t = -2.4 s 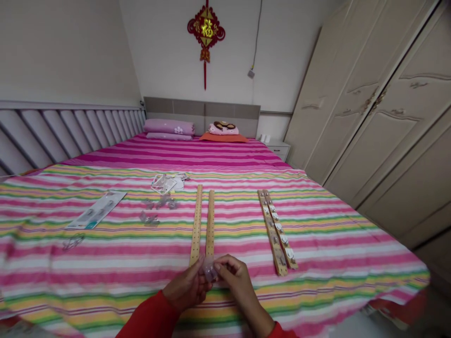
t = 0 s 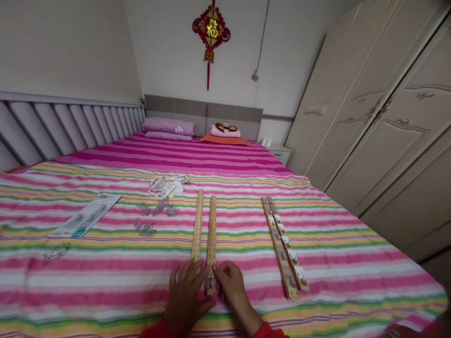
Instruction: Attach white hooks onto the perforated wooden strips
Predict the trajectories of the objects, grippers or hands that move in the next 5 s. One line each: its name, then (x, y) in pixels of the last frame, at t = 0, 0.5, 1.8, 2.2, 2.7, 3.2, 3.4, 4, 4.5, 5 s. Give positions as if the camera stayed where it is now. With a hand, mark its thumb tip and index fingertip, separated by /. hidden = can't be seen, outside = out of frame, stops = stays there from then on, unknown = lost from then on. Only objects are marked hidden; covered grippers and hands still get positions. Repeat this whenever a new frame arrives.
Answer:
clear adhesive hook: (148, 229) (148, 229) (176, 243) (208, 256) (213, 263) (217, 268) (217, 275) (215, 250) stops
left hand: (207, 294)/(209, 267) (203, 283)/(200, 257) (169, 248)/(165, 246) (203, 253)/(202, 251) (213, 268)/(211, 269) (208, 284)/(221, 289) (213, 282)/(222, 272) (213, 248)/(212, 247) (210, 244)/(213, 241) (206, 249)/(211, 243)
right hand: (213, 263)/(220, 273) (217, 258)/(222, 274) (222, 262)/(223, 273) (214, 262)/(217, 259) (223, 256)/(220, 259) (218, 260)/(218, 264) (221, 255)/(220, 259) (219, 244)/(217, 241) (217, 243)/(216, 242) (216, 247)/(215, 246)

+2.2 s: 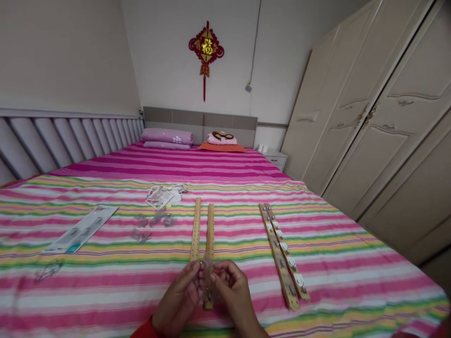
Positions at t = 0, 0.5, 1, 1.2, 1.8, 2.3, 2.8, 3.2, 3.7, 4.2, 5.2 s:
clear adhesive hook: (206, 268) (211, 274) (215, 279) (215, 287) (213, 260) (212, 257) (211, 260) (210, 260) (210, 260) (210, 263) (210, 264)
left hand: (201, 264)/(200, 263) (211, 279)/(209, 281) (206, 298)/(220, 302) (211, 294)/(220, 284) (210, 259)/(210, 258) (208, 255)/(211, 251) (204, 260)/(209, 254) (205, 259)/(210, 257) (203, 264)/(210, 253) (204, 266)/(211, 257) (148, 238)/(145, 240)
right hand: (212, 273)/(215, 270) (221, 266)/(218, 270) (216, 271)/(216, 276) (219, 266)/(218, 270) (217, 254)/(215, 251) (216, 253)/(215, 253) (214, 257)/(213, 256) (213, 257)/(212, 256) (213, 257)/(214, 255) (213, 257)/(216, 253) (218, 254)/(218, 254)

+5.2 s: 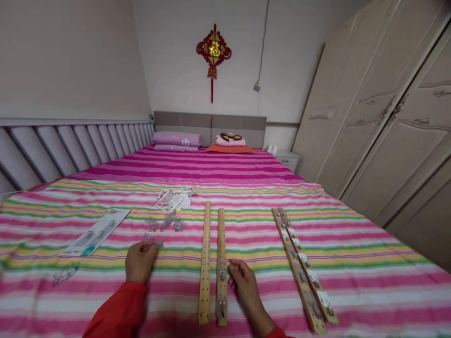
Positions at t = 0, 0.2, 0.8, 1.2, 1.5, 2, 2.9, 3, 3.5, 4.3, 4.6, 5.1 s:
clear adhesive hook: (154, 243) (175, 249) (231, 278) (228, 280) (225, 273) (227, 271) (229, 264) (229, 261) (224, 251) stops
left hand: (158, 244)/(155, 246) (172, 246)/(171, 245) (220, 286)/(231, 289) (216, 286)/(226, 288) (217, 285)/(223, 280) (219, 280)/(219, 274) (224, 272)/(225, 263) (223, 266)/(226, 261) (221, 251)/(222, 245) (215, 253)/(220, 245) stops
right hand: (230, 264)/(230, 263) (231, 263)/(231, 261) (239, 256)/(227, 270) (236, 269)/(233, 276) (230, 280)/(227, 272) (230, 268)/(226, 274) (235, 258)/(236, 261) (234, 256)/(235, 260) (227, 246)/(228, 249) stops

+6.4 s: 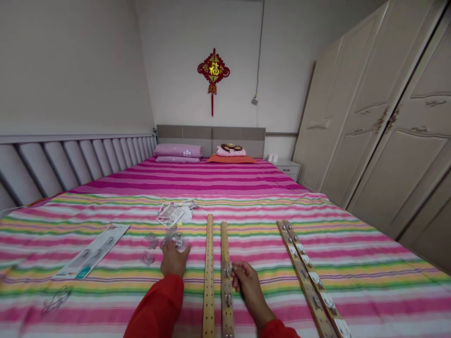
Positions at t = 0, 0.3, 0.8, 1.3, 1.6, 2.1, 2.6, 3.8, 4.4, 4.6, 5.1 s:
clear adhesive hook: (180, 242) (179, 243) (178, 250) (179, 258) (179, 257) (178, 260) (178, 262) (196, 263) (201, 297) (208, 303) (216, 294)
left hand: (188, 242)/(174, 239) (185, 242)/(176, 241) (184, 251)/(173, 244) (183, 259)/(176, 250) (184, 259)/(176, 249) (184, 262)/(176, 252) (184, 266)/(176, 251) (188, 277)/(178, 258) (185, 296)/(200, 287) (182, 300)/(194, 284) (202, 319)/(191, 277)
right hand: (233, 264)/(233, 265) (233, 264)/(233, 265) (233, 265)/(233, 265) (233, 265)/(233, 266) (233, 265)/(233, 265) (233, 265)/(233, 266) (234, 266)/(233, 266) (202, 265)/(203, 270) (210, 297)/(203, 301) (225, 295)/(214, 295) (235, 295)/(223, 286)

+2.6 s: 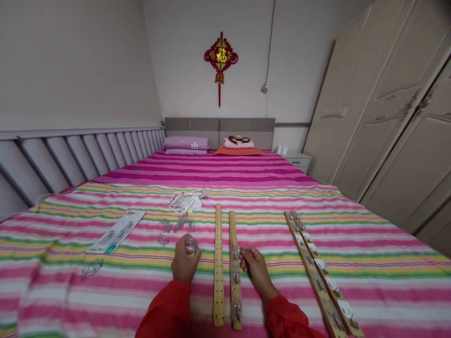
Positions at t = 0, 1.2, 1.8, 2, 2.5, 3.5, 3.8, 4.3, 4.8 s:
clear adhesive hook: (191, 244) (207, 245) (213, 272) (220, 277) (228, 269) (230, 269) (222, 264) (230, 287) (235, 258)
left hand: (196, 247)/(188, 234) (200, 256)/(191, 240) (199, 270)/(211, 264) (197, 273)/(207, 261) (215, 288)/(204, 254) (223, 272)/(226, 270) (217, 263)/(217, 262) (229, 282)/(231, 280) (226, 255)/(229, 256)
right hand: (242, 249)/(241, 250) (212, 247)/(213, 251) (222, 272)/(215, 275) (235, 271)/(225, 270) (244, 270)/(233, 262) (237, 271)/(230, 271) (247, 258)/(241, 257) (231, 272)/(229, 275) (240, 248)/(240, 254)

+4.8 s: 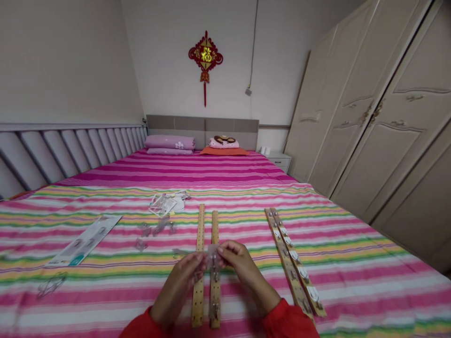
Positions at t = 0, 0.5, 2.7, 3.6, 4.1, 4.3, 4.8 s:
clear adhesive hook: (212, 258) (215, 237) stops
clear adhesive hook: (179, 252) (179, 252) (179, 252) (176, 254) (192, 261) (194, 261) (196, 272)
left hand: (204, 257)/(207, 257) (215, 234)/(212, 235) (210, 230)/(210, 229) (180, 254)/(177, 261) (194, 261)/(188, 270) (197, 263)/(191, 271) (200, 271)/(192, 277)
right hand: (217, 248)/(218, 254) (217, 232)/(221, 233) (222, 232)/(223, 236) (230, 256)/(231, 254) (222, 259)/(223, 262) (222, 273)/(224, 278) (222, 312)/(216, 328)

